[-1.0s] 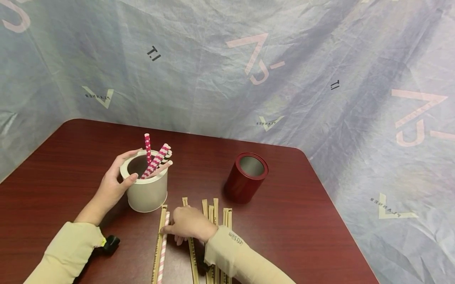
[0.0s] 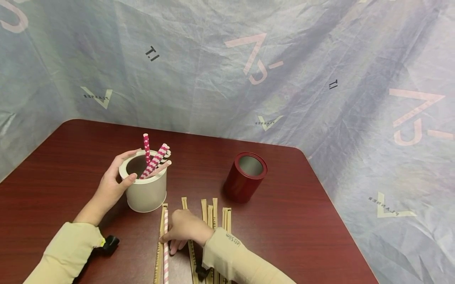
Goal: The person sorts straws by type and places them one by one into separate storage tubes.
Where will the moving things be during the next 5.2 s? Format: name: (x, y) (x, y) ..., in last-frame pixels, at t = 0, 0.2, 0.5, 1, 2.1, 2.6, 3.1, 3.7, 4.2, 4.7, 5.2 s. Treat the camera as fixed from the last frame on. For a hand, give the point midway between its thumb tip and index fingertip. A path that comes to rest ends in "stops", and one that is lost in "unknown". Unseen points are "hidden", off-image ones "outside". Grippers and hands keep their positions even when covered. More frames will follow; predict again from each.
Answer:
pink and white striped straw: (166, 247) (168, 246) (169, 242) (174, 225) (187, 188) (199, 168) (203, 159) (189, 160) (176, 160) (172, 162) (168, 168)
right hand: (165, 244) (165, 242) (168, 233) (177, 213) (186, 182) (197, 166) (200, 155) (185, 156) (171, 157) (165, 161) (163, 162)

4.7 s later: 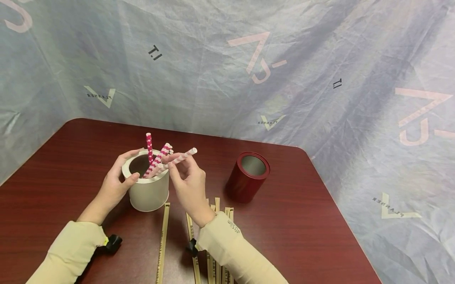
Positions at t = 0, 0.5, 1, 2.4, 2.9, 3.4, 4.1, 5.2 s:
pink and white striped straw: (175, 162) (170, 168) (162, 170) stops
right hand: (167, 160) (165, 162) (164, 163) (249, 149) (258, 154) (260, 159) (259, 163) (259, 163)

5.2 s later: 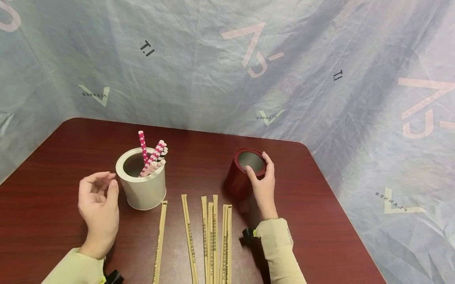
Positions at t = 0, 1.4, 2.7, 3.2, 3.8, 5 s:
brown paper-wrapped straw: (160, 242) (164, 242) (168, 235) (179, 222) (194, 172) (238, 146)
left hand: (111, 177) (162, 236) (174, 217) (185, 207) (198, 173) (242, 146)

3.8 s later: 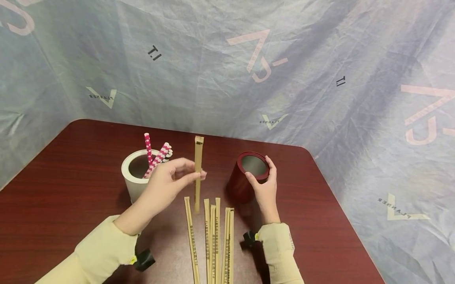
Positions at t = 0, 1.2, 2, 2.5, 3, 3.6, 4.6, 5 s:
brown paper-wrapped straw: (198, 174) (241, 149) (247, 156) (241, 160) stops
left hand: (202, 175) (246, 150) (249, 159) (248, 159) (235, 150) (216, 165) (199, 192) (197, 205)

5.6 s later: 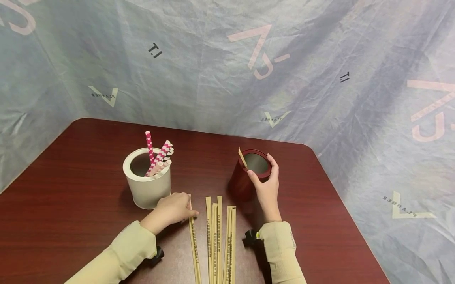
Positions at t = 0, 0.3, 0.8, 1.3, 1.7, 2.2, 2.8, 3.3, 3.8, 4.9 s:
brown paper-wrapped straw: (194, 240) (195, 240) (193, 239) (183, 237) (182, 235) (193, 220) (202, 191) (206, 163) (210, 151) (242, 156)
left hand: (193, 216) (193, 213) (193, 213) (190, 212) (195, 210) (203, 195) (206, 179) (206, 158) (207, 149) (246, 155)

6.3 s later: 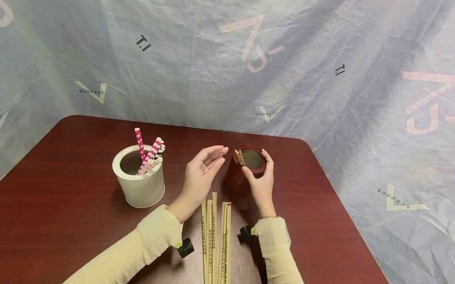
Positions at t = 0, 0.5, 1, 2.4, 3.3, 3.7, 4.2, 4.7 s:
brown paper-wrapped straw: (205, 238) (205, 238) (205, 238) (205, 238) (203, 239) (203, 239) (202, 237) (193, 233)
left hand: (224, 154) (218, 172) (215, 185) (207, 215) (205, 222) (204, 222) (204, 219) (205, 208)

